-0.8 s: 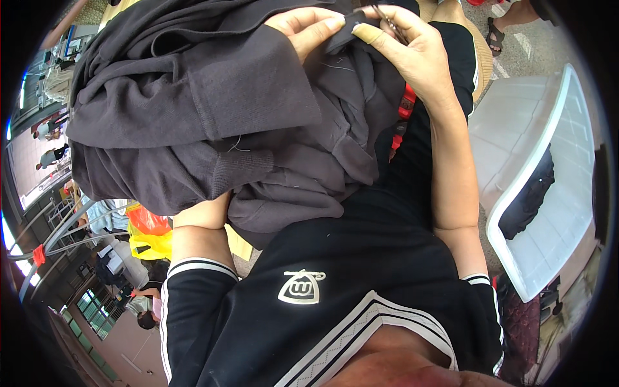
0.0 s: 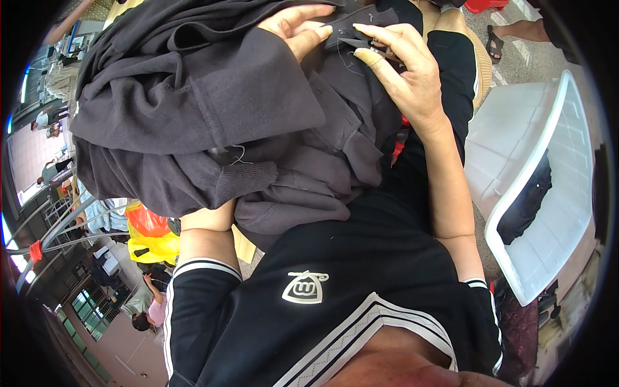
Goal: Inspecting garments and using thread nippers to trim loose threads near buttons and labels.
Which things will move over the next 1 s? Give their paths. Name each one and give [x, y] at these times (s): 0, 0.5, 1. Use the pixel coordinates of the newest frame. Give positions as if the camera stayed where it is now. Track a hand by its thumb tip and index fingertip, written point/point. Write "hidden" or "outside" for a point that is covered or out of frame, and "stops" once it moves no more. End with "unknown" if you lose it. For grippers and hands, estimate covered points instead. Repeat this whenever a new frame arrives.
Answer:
dark grey garment: [250, 116] [246, 110] [229, 117]
metal thread nippers: [368, 45] [356, 37] [369, 56]
left hand: [319, 30]/[326, 10] [324, 31]/[322, 4] [315, 23]/outside
right hand: [358, 56]/[359, 28] [355, 49]/[354, 26] [343, 60]/[343, 51]

